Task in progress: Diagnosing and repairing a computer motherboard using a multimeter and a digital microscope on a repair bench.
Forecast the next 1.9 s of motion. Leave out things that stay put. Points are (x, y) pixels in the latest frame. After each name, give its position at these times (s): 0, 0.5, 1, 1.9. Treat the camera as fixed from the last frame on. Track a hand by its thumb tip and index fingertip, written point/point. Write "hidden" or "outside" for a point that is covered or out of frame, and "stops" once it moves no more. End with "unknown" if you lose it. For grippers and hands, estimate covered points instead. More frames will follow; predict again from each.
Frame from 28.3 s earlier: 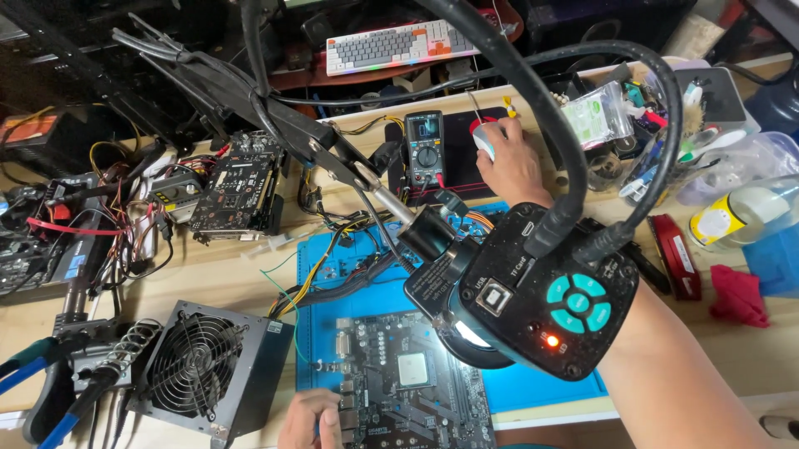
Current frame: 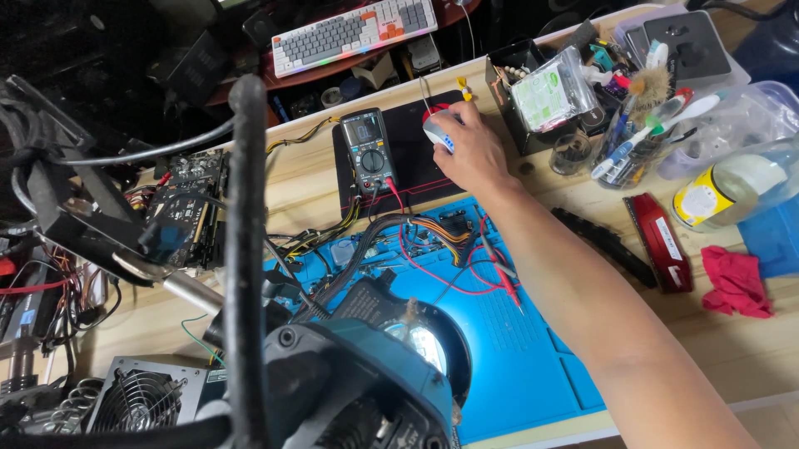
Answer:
white computer mouse with blue light: (441, 132) (442, 130) (451, 126) (434, 152)
right hand: (437, 149)/(432, 121) (438, 146)/(434, 119) (446, 133)/(451, 98) (488, 218)/(492, 218)

